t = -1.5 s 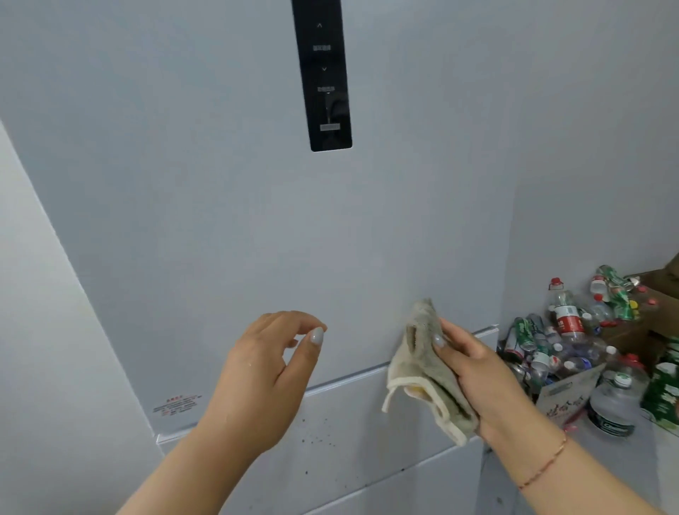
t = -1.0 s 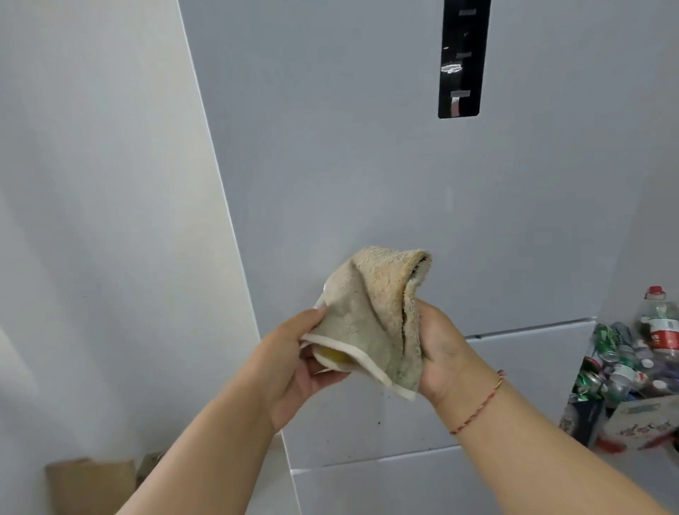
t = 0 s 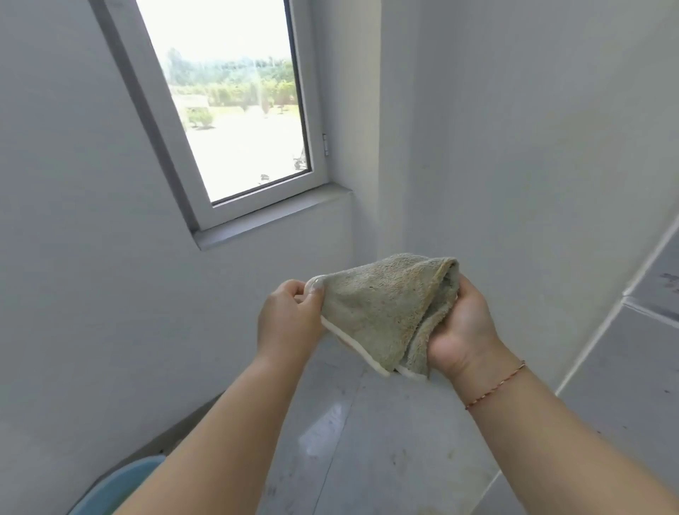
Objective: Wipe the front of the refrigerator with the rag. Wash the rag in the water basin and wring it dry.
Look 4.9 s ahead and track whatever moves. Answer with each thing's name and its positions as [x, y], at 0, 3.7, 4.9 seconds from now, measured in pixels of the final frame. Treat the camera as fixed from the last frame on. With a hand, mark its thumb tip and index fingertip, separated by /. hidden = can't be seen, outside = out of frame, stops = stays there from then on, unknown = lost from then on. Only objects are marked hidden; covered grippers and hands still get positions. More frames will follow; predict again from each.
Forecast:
gray and yellow rag: [390, 310] outside outside
left hand: [318, 280]/[318, 300] outside outside
right hand: [437, 264]/[400, 256] outside outside

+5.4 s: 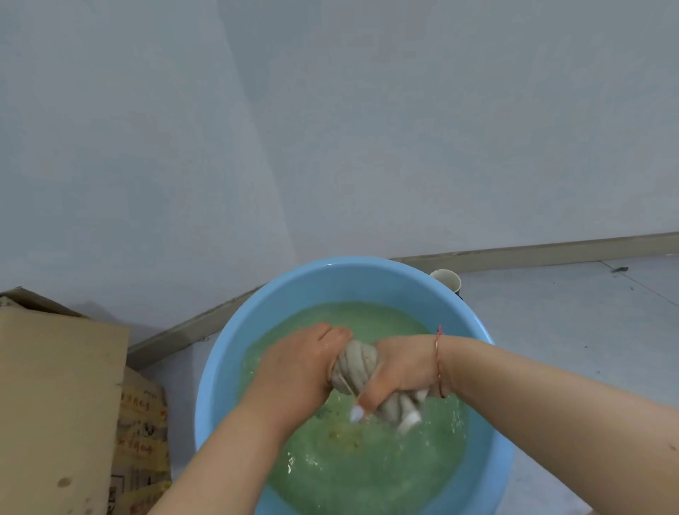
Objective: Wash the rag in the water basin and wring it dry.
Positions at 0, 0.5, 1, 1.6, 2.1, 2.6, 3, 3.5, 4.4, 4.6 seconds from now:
gray and yellow rag: [363, 374] [351, 380] [358, 337] [349, 352] [340, 361] [351, 310] [369, 320] [372, 290] [376, 238] [428, 122]
left hand: [330, 372]/[347, 347] [362, 407]/[350, 394] [309, 297]/[319, 331] [348, 291]/[350, 283] [319, 317]/[326, 319] [315, 219]/[367, 230] [388, 268]/[367, 279] [362, 305]/[357, 305] [367, 207]/[355, 197] [423, 129]/[398, 122]
right hand: [350, 432]/[359, 409] [364, 366]/[355, 354] [334, 346]/[349, 346] [336, 379]/[346, 371] [332, 374]/[343, 362] unknown

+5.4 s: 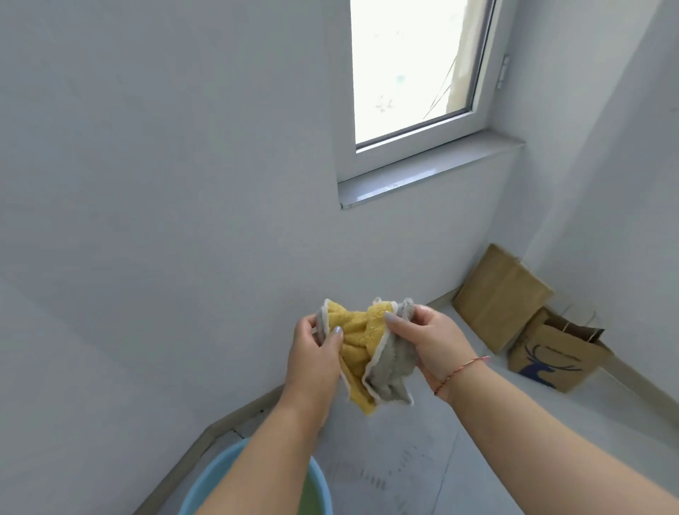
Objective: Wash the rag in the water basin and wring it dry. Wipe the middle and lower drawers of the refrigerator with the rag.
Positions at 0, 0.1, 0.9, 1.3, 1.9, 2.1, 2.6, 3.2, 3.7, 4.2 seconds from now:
gray and yellow rag: [368, 348] [395, 349] [622, 479] outside hidden hidden hidden hidden hidden hidden
left hand: [340, 326]/[337, 317] [368, 318]/[357, 301] [577, 392]/[549, 410] outside unknown
right hand: [380, 316]/[381, 320] [404, 301]/[409, 324] outside/[656, 424] outside unknown

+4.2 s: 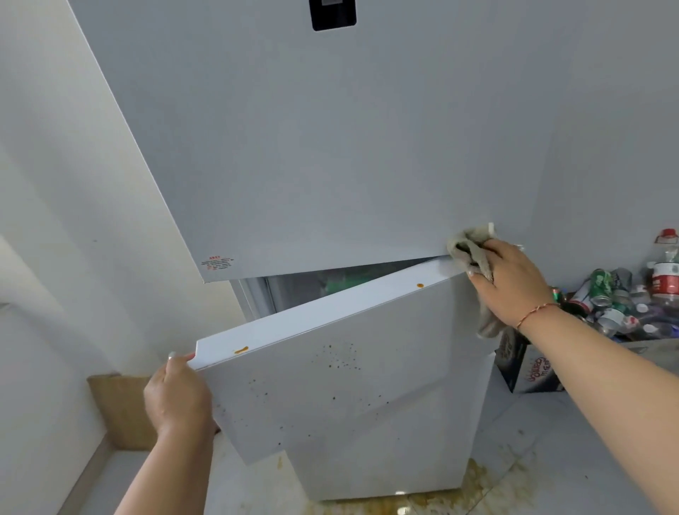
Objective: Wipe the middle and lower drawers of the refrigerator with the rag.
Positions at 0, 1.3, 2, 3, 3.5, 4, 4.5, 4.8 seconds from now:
gray and yellow rag: [477, 265] [208, 315] [257, 299] [457, 301] [449, 277] [383, 288] [349, 295] [321, 311]
middle refrigerator door: [361, 359] [381, 327] [366, 316] stops
left hand: [175, 369]/[189, 352] [130, 329]/[179, 324] [156, 317]/[188, 318] [297, 341]/[303, 336] [312, 344]/[318, 337] [280, 366]/[286, 359] [259, 350]/[268, 346] [236, 330]/[248, 329]
right hand: [472, 267]/[472, 255] [165, 328]/[165, 315] [270, 282]/[265, 310] [469, 289]/[464, 285] [434, 280]/[461, 265] [349, 292]/[364, 267] [318, 306]/[316, 284] [304, 325]/[280, 313]

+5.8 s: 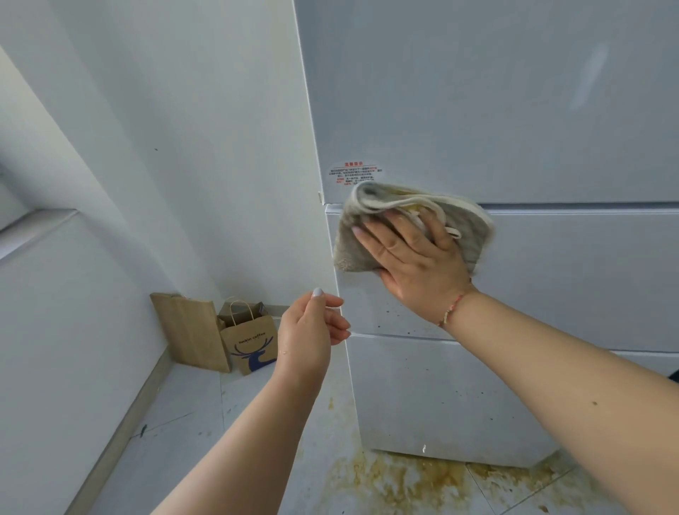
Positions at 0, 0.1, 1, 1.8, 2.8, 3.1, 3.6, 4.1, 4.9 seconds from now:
gray and yellow rag: [412, 226] [389, 233] [376, 259] [382, 255] [472, 268] [384, 244] [507, 265] [676, 268] [665, 279]
left hand: [316, 293]/[343, 304] [313, 292]/[342, 305] [306, 302]/[342, 326] [313, 330]/[347, 356] [344, 330]/[382, 359] [319, 318]/[355, 345] [406, 288]/[440, 321] [478, 287]/[512, 322] [564, 277]/[598, 322]
right hand: [379, 251]/[361, 221] [366, 252]/[338, 228] [370, 278]/[334, 261] [382, 277]/[341, 261] [442, 298]/[427, 266] [369, 260]/[339, 239] [487, 266]/[464, 252] [610, 272]/[678, 235] [615, 286]/[667, 249]

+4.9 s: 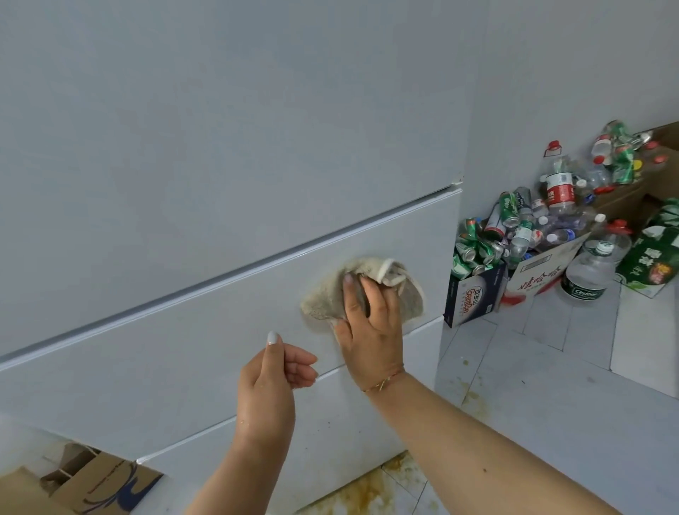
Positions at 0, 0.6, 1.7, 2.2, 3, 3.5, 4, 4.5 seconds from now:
gray and yellow rag: [363, 292] [371, 309] [393, 303] [340, 352] [256, 398] [318, 371] [425, 312] [314, 285]
left hand: [272, 334]/[313, 363] [259, 358]/[302, 383] [264, 363]/[280, 326] [214, 403]/[232, 375] [149, 436]/[174, 407] [223, 390]/[244, 367] [265, 363]/[281, 340] [176, 410]/[198, 377]
right hand: [337, 309]/[351, 268] [343, 316]/[372, 286] [375, 299]/[403, 273] [342, 340]/[364, 339] [256, 386]/[287, 380] [338, 353]/[344, 360] [449, 286]/[446, 293] [297, 292]/[310, 297]

